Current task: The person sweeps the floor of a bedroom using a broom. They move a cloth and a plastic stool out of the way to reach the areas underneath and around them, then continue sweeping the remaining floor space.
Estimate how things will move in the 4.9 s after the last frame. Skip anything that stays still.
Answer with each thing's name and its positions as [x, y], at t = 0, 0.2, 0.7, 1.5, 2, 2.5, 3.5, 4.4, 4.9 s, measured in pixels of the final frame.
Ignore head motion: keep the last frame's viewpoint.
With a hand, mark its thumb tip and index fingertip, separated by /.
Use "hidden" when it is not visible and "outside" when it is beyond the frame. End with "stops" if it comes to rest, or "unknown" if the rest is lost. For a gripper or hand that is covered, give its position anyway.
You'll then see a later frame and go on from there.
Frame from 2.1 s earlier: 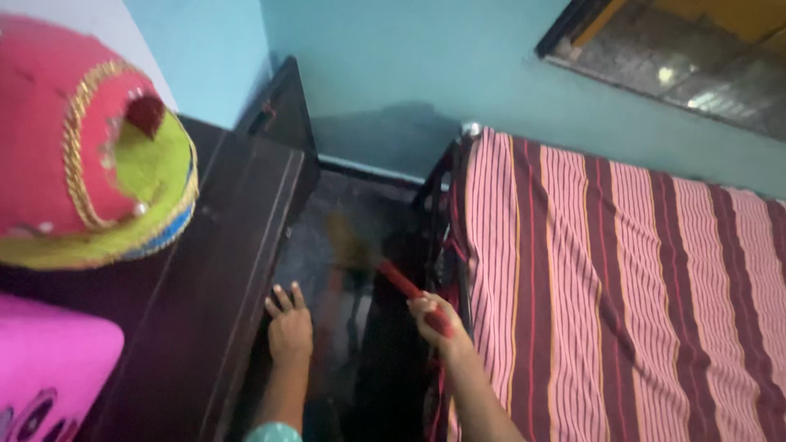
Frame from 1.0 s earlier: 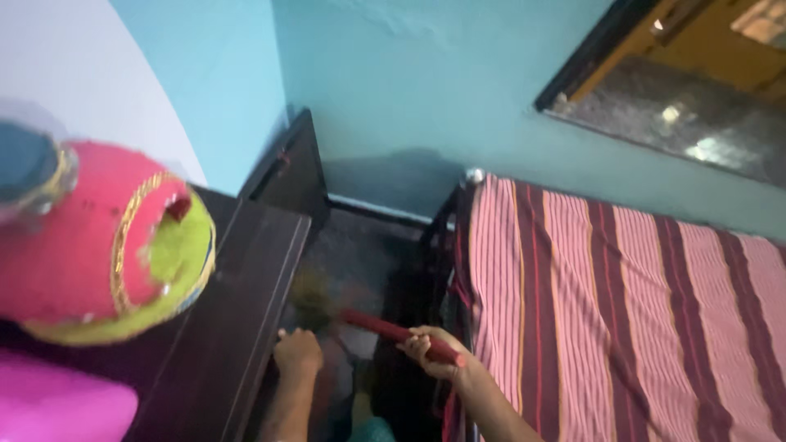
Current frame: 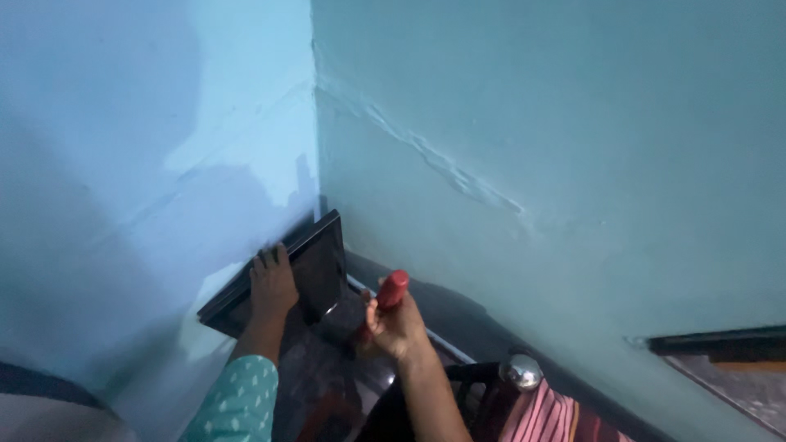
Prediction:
grass broom with red handle: [381, 307] [381, 317] [377, 350] [302, 372] [294, 379] [323, 375] outside outside outside
dark rectangular framed board: [292, 276] [296, 280] [270, 340] [211, 378] [219, 378] [239, 353] [248, 358] stops
left hand: [291, 280]/[279, 244] [296, 282]/[280, 258] [276, 340]/[263, 336] [213, 390]/[219, 351] [224, 384]/[214, 365] [245, 365]/[240, 356] [288, 417]/[287, 376] outside outside
right hand: [396, 283]/[380, 285] [398, 297]/[383, 292] [389, 333]/[371, 331] [338, 419]/[328, 413] [311, 437]/[311, 437] [333, 440]/outside outside outside outside

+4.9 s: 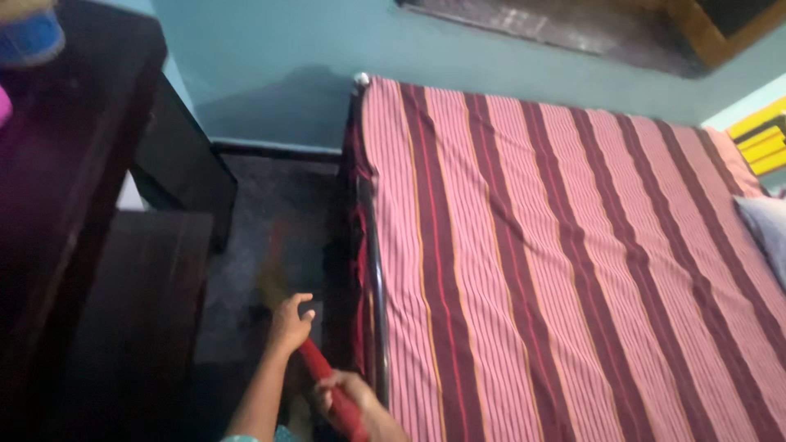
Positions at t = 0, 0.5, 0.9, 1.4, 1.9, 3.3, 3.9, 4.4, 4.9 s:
grass broom with red handle: [307, 351] [312, 409] outside outside outside outside outside outside outside
left hand: [313, 313]/[309, 296] [294, 419]/[288, 398] outside outside outside outside outside outside outside
right hand: [322, 382]/[321, 384] outside outside outside outside outside outside outside outside

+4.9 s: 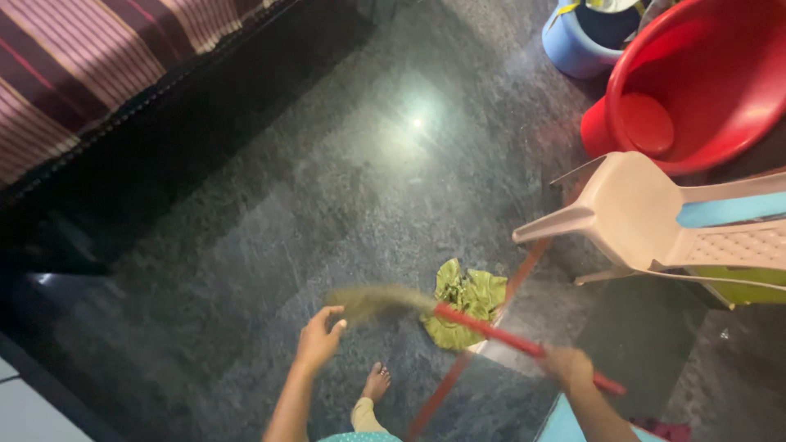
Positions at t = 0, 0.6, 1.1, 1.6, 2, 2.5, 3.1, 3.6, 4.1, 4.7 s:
grass broom with red handle: [452, 316] [368, 334] [433, 383] [319, 285] [341, 296] [436, 411] [529, 387] [558, 381] [501, 323] [468, 300]
olive green cloth: [465, 302] [465, 302] [465, 302] [465, 302] [465, 302] [465, 302] [465, 302] [465, 302] [460, 301] [503, 146]
left hand: [344, 323]/[340, 308] [330, 299]/[336, 283] [328, 354]/[340, 348] [310, 330]/[323, 322] [298, 291]/[310, 287] [351, 336]/[360, 331] [417, 359]/[419, 355] [430, 328]/[431, 327] [427, 329]/[420, 322] [499, 210]/[494, 208]
right hand: [533, 354]/[537, 350] [436, 399]/[453, 390] outside [262, 359]/[289, 354] [276, 322]/[299, 321] outside outside [488, 425]/[505, 436] [441, 390]/[460, 391] [427, 371]/[449, 371]

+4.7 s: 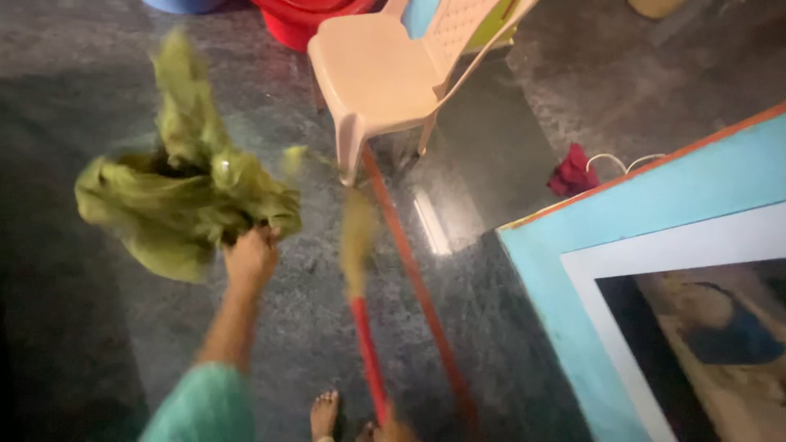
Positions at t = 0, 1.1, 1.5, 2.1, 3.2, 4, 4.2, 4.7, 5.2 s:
grass broom with red handle: [359, 309] [278, 334] [158, 404] [141, 402] [48, 320] outside outside outside [46, 423]
olive green cloth: [187, 190] outside outside stops
left hand: [270, 237]/[266, 238] outside outside outside outside outside outside outside outside
right hand: [399, 407]/[414, 377] outside/[330, 424] outside [150, 437]/[160, 441] [213, 354]/[212, 319] [177, 401]/[181, 376] [194, 390]/[196, 372] [57, 376]/[82, 340] [90, 335]/[100, 313]

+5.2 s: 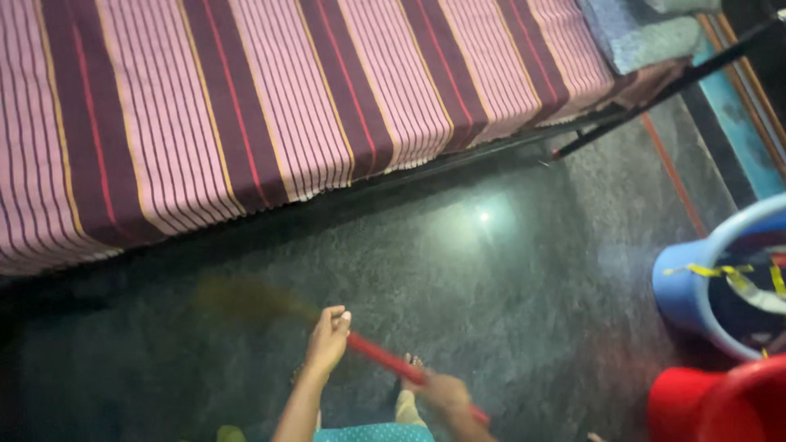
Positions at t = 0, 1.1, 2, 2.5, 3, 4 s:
grass broom with red handle: [354, 340] [360, 254] [282, 232] [430, 196] [243, 261] [376, 207]
left hand: [350, 313]/[344, 306] [343, 293]/[336, 287] [313, 263]/[302, 254] [330, 277]/[316, 248] [346, 295]/[334, 267] [333, 262]/[324, 241]
right hand: [422, 378]/[434, 367] [437, 316]/[445, 311] [364, 268]/[371, 261] [429, 234]/[431, 246] [338, 256]/[344, 244] [414, 263]/[422, 264]

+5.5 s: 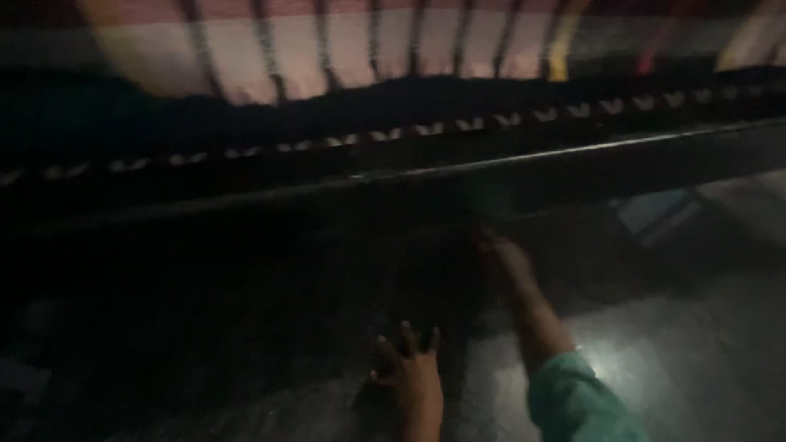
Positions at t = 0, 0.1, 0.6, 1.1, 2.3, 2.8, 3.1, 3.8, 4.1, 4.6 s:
grass broom with red handle: [485, 233] [519, 226] [441, 210] [448, 237] [407, 323] [500, 284] [519, 217] [391, 252] [366, 315] [514, 266]
left hand: [430, 374]/[432, 328] [413, 369]/[412, 328] [315, 404]/[315, 361] [374, 427]/[383, 377] [368, 426]/[377, 382] [384, 415]/[380, 367] [377, 399]/[382, 367] [391, 412]/[385, 366] [387, 409]/[371, 373] outside/[383, 410]
right hand: [480, 242]/[493, 255] [518, 253]/[528, 270] [461, 307]/[460, 326] [523, 380]/[535, 386] [479, 413]/[478, 422] [491, 403]/[486, 415] [506, 312]/[493, 334] [455, 408]/[465, 404] outside outside

